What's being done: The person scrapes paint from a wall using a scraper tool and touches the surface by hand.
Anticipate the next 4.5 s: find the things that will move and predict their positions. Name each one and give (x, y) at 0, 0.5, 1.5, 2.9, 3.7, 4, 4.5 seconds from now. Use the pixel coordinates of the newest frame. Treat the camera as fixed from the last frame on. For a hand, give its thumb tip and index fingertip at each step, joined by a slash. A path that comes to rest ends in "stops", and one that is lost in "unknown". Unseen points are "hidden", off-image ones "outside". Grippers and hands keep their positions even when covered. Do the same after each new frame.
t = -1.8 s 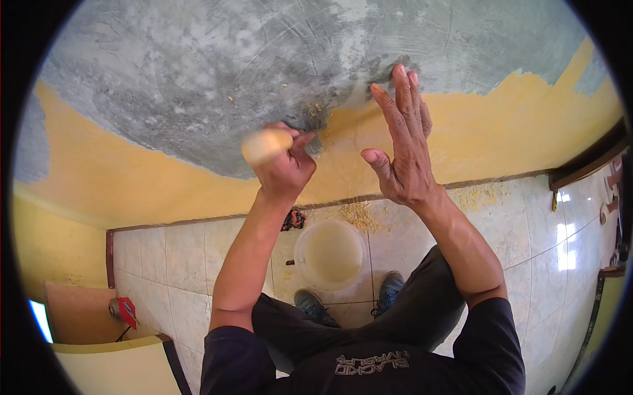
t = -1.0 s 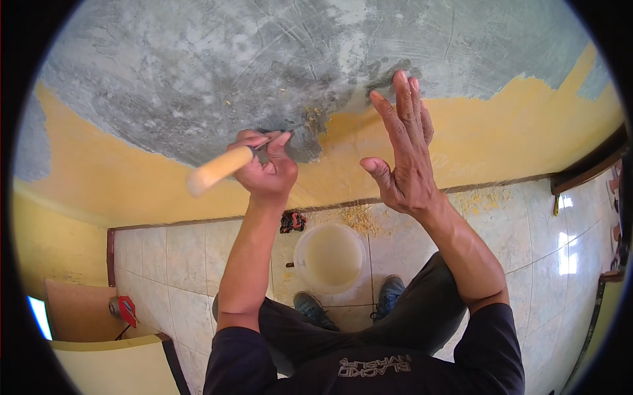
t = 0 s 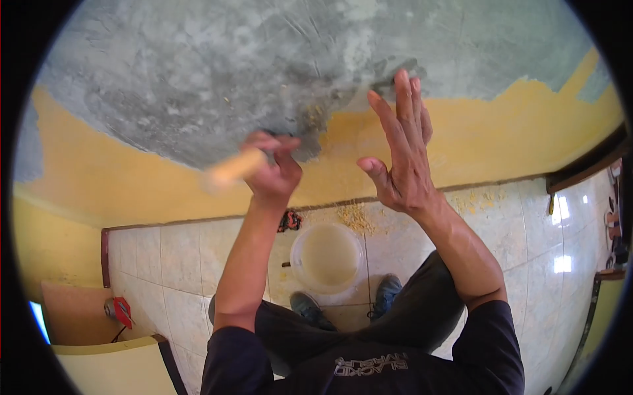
paint scraper with wooden handle: (254, 159) (263, 173) (270, 151) (284, 171) (287, 165) (270, 163) (289, 175)
left hand: (287, 139)/(275, 143) (290, 142)/(284, 144) (294, 140)/(283, 144) (293, 146)/(292, 152) (296, 147)/(293, 153) (295, 146)/(289, 151) (297, 152)/(296, 159)

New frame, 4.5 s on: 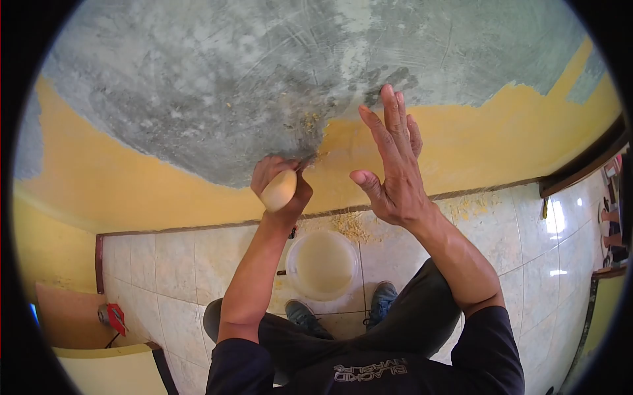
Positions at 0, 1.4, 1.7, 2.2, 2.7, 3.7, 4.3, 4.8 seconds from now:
paint scraper with wooden handle: (286, 181) (284, 170) (288, 169) (273, 147) (283, 179) (334, 188) (410, 141) (397, 115)
left hand: (293, 159)/(293, 165) (297, 156)/(293, 163) (295, 159)/(294, 163) (303, 171)/(289, 164) (302, 197)/(290, 189) (336, 218)/(338, 206) (284, 162)/(284, 154) (256, 136)/(252, 132)

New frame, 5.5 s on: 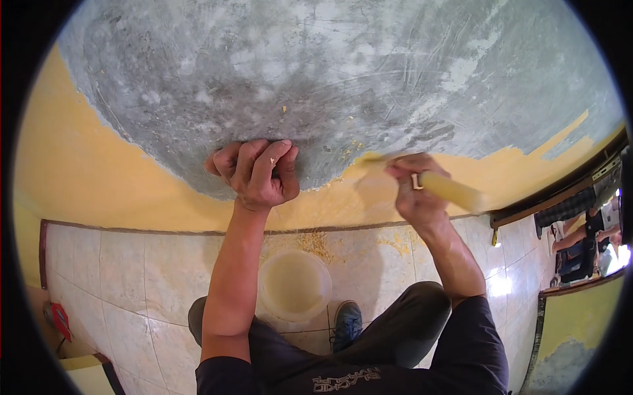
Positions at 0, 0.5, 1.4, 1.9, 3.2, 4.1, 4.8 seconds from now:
paint scraper with wooden handle: (426, 181) (413, 184) (411, 195) (416, 186) (433, 186) (434, 198) (433, 195)
right hand: (392, 168)/(406, 169) (391, 165)/(394, 167) (391, 165)/(399, 169) (386, 166)/(398, 172) (390, 165)/(401, 168) (399, 165)/(413, 169) (393, 167)/(409, 170)

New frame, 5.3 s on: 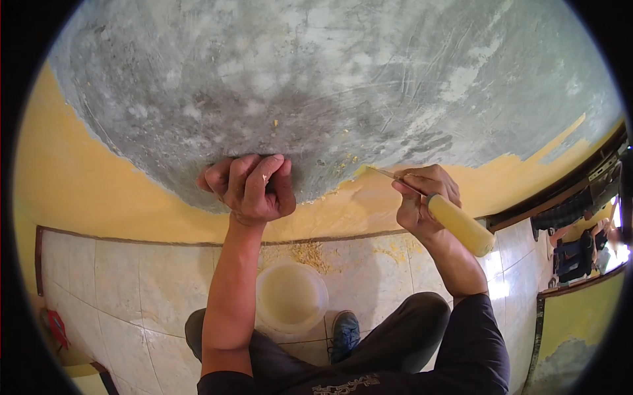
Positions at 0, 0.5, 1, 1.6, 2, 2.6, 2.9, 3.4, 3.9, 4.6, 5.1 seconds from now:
paint scraper with wooden handle: (435, 204) (407, 210) (429, 206) (388, 215) (400, 213) (396, 222) (412, 216) (387, 215) (404, 211) (404, 214) (384, 212)
right hand: (379, 187)/(393, 191) (386, 181)/(394, 187) (373, 188)/(394, 188) (376, 185)/(387, 190) (376, 188)/(384, 191) (375, 191)/(384, 195) (373, 194)/(382, 199) (364, 196)/(378, 196) (366, 194)/(376, 198) (370, 185)/(379, 189) (364, 190)/(369, 194)

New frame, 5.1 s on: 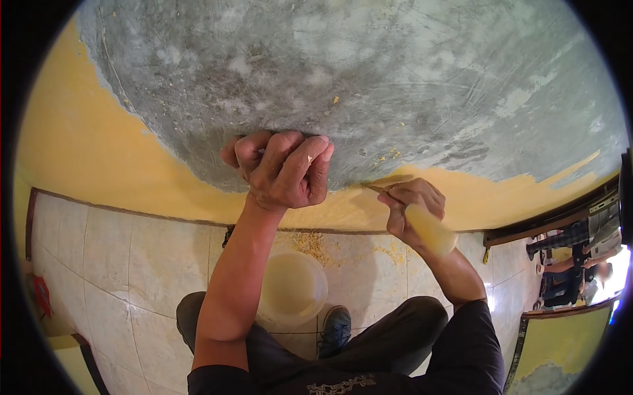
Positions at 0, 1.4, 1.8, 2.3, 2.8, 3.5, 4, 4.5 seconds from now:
paint scraper with wooden handle: (414, 213) (428, 217) (423, 221) (393, 223) (403, 220) (383, 217) (408, 218) (421, 216)
right hand: (396, 187)/(403, 193) (378, 198)/(393, 198) (371, 201)/(383, 198) (376, 201)/(384, 203) (374, 200)/(386, 198) (364, 205)/(373, 202) (376, 197)/(385, 197) (381, 202)/(390, 201)

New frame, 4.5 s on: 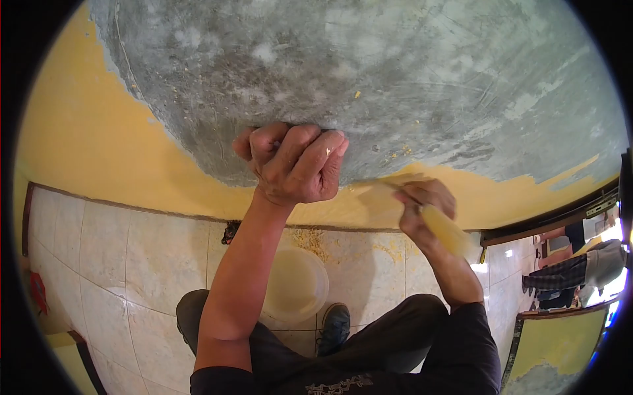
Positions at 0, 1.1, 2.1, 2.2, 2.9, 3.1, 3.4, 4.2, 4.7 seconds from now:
paint scraper with wooden handle: (428, 213) (437, 222) (441, 212) (423, 222) (436, 214) (430, 215) (414, 220) (408, 216) (388, 219)
right hand: (389, 199)/(399, 198) (411, 189)/(419, 193) (413, 188)/(418, 192) (413, 188)/(419, 191) (399, 195)/(402, 198) (397, 194)/(403, 198) (397, 193)/(403, 196) (390, 196)/(397, 199) (379, 199)/(386, 198)

